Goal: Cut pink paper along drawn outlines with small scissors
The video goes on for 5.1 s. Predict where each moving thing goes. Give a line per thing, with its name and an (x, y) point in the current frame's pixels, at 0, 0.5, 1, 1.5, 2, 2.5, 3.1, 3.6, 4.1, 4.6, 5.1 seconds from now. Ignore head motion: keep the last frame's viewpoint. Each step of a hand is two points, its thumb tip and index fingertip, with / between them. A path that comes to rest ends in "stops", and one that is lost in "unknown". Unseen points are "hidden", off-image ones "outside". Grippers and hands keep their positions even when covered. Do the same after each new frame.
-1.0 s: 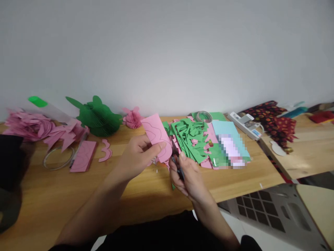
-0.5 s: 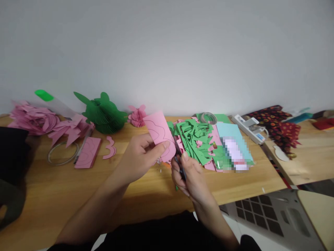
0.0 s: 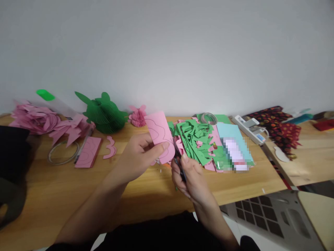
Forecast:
pink paper with drawn wavy outlines: (161, 135) (163, 136) (165, 136) (164, 135) (169, 139) (169, 139) (169, 139) (169, 139) (169, 141) stops
left hand: (168, 143)/(166, 153) (168, 144)/(168, 153) (167, 143)/(164, 154) (165, 140)/(158, 158) (168, 145)/(163, 157) (167, 145)/(159, 159) (167, 145)/(159, 159) (165, 145)/(156, 159) (166, 146)/(150, 158) (165, 147)/(154, 159) (164, 146)/(148, 160)
right hand: (182, 154)/(176, 173) (184, 156)/(179, 176) (184, 156)/(178, 177) (183, 155)/(179, 177) (184, 156)/(178, 177) (184, 155)/(179, 176) (183, 156)/(180, 177) (182, 157)/(179, 177) (183, 158)/(182, 179) (183, 158)/(184, 180) (182, 161)/(184, 181)

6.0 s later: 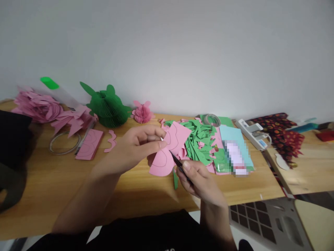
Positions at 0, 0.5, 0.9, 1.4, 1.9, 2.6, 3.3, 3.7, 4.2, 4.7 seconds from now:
pink paper with drawn wavy outlines: (169, 147) (172, 150) (170, 150) (169, 149) (175, 150) (174, 151) (173, 152) (164, 134) (177, 148) (179, 147)
small black scissors: (180, 165) (183, 166) (181, 167) (183, 167) (183, 165) (182, 166) (182, 167) (186, 166) (191, 169) (186, 165)
left hand: (167, 143)/(165, 145) (170, 147)/(171, 136) (168, 147)/(169, 137) (170, 148)/(171, 135) (173, 148)/(172, 140) (173, 148)/(174, 141) (168, 146)/(170, 139) (163, 131)/(160, 134) (176, 144)/(172, 147) (178, 145)/(175, 147)
right hand: (184, 161)/(187, 182) (187, 162)/(183, 185) (185, 163)/(186, 184) (188, 162)/(194, 186) (188, 159)/(186, 183) (186, 160)/(186, 184) (185, 162)/(190, 185) (191, 161)/(185, 184) (191, 155)/(186, 181) (188, 155)/(181, 174)

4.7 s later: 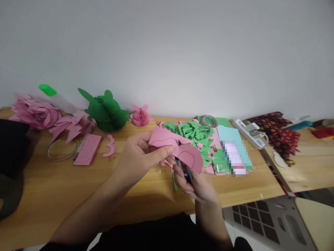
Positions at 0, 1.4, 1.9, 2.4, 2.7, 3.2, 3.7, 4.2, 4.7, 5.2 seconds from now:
pink paper with drawn wavy outlines: (176, 149) (174, 150) (175, 151) (175, 151) (174, 154) (174, 155) (174, 156) (175, 157) (174, 158) (173, 159)
small black scissors: (184, 167) (185, 169) (186, 170) (187, 171) (188, 171) (185, 164) (183, 159) (182, 156) stops
left hand: (175, 147)/(172, 149) (173, 151)/(172, 158) (174, 153)/(171, 159) (173, 152)/(171, 159) (173, 152)/(171, 161) (174, 152)/(171, 161) (174, 153)/(172, 162) (174, 155)/(173, 162) (175, 156)/(172, 161) (174, 157)/(169, 163)
right hand: (186, 157)/(180, 176) (187, 159)/(183, 178) (188, 160)/(185, 179) (185, 160)/(186, 181) (184, 161)/(187, 183) (181, 160)/(183, 181) (182, 162)/(182, 179) (182, 163)/(182, 179) (184, 164)/(179, 180) (182, 162)/(185, 182)

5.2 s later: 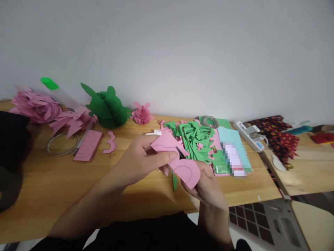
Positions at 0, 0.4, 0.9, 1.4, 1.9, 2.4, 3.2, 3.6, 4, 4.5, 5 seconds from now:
pink paper with drawn wavy outlines: (175, 158) (175, 160) (175, 160) (172, 162) (170, 167) (169, 169) (170, 171) (169, 168) (169, 168) (170, 164) (173, 172)
small black scissors: (183, 156) (184, 159) (184, 161) (185, 165) stops
left hand: (177, 156)/(172, 162) (177, 153)/(173, 162) (175, 153)/(171, 162) (175, 151)/(168, 162) (175, 156)/(167, 167) (175, 159)/(165, 168) (176, 161)/(169, 171) (173, 156)/(163, 172) (173, 155)/(161, 172) (173, 152)/(156, 167) (171, 153)/(164, 170)
right hand: (184, 161)/(186, 182) (190, 161)/(185, 183) (189, 159)/(187, 182) (189, 161)/(189, 183) (190, 162)/(191, 185) (189, 165)/(193, 187) (189, 165)/(192, 187) (188, 163)/(192, 186) (187, 162)/(191, 185) (187, 162)/(190, 186) (186, 161)/(190, 183)

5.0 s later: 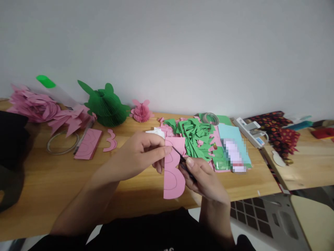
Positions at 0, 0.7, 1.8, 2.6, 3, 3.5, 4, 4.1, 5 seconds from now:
pink paper with drawn wavy outlines: (173, 168) (178, 169) (180, 166) (181, 163) (179, 165) (178, 168) (175, 176) (175, 176) (171, 185)
small black scissors: (184, 163) (186, 160) (183, 149) (182, 146) (183, 150) (185, 156) (186, 164) (187, 164) (185, 168)
left hand: (171, 150)/(164, 167) (174, 150)/(168, 167) (175, 147)/(172, 165) (175, 145)/(173, 163) (174, 147)/(172, 164) (175, 148)/(171, 164) (176, 153)/(165, 167) (176, 154)/(164, 168) (174, 155)/(165, 175)
right hand: (186, 157)/(190, 179) (186, 153)/(190, 177) (185, 151)/(182, 175) (188, 150)/(191, 173) (184, 151)/(177, 175) (186, 153)/(185, 178) (188, 158)/(189, 182) (188, 159)/(190, 184) (187, 163)/(191, 186)

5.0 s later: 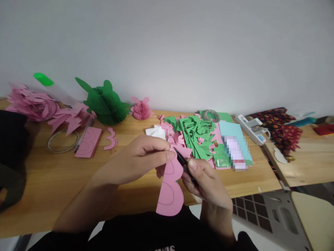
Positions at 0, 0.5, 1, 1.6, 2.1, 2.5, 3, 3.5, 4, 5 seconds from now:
pink paper with drawn wavy outlines: (171, 183) (167, 189) (167, 189) (163, 195) (177, 163) (180, 148) (191, 136) (186, 125) (177, 119) (171, 119)
small black scissors: (185, 165) (185, 168) (186, 167) (186, 170) (198, 155) (197, 149) (212, 143) (220, 128) (195, 145) (193, 139)
left hand: (175, 153)/(166, 173) (173, 158)/(164, 178) (174, 159)/(161, 178) (176, 163)/(161, 181) (188, 147)/(177, 150) (188, 140)/(181, 141) (190, 131)/(187, 138) (193, 129)/(188, 135) (187, 121)/(185, 130) (179, 120)/(179, 128)
right hand: (188, 160)/(192, 184) (189, 164)/(194, 186) (189, 163)/(195, 187) (191, 165)/(197, 189) (201, 150)/(203, 171) (198, 139)/(197, 156) (206, 142)/(206, 152) (216, 129)/(202, 135) (203, 140)/(185, 155) (201, 138)/(183, 155)

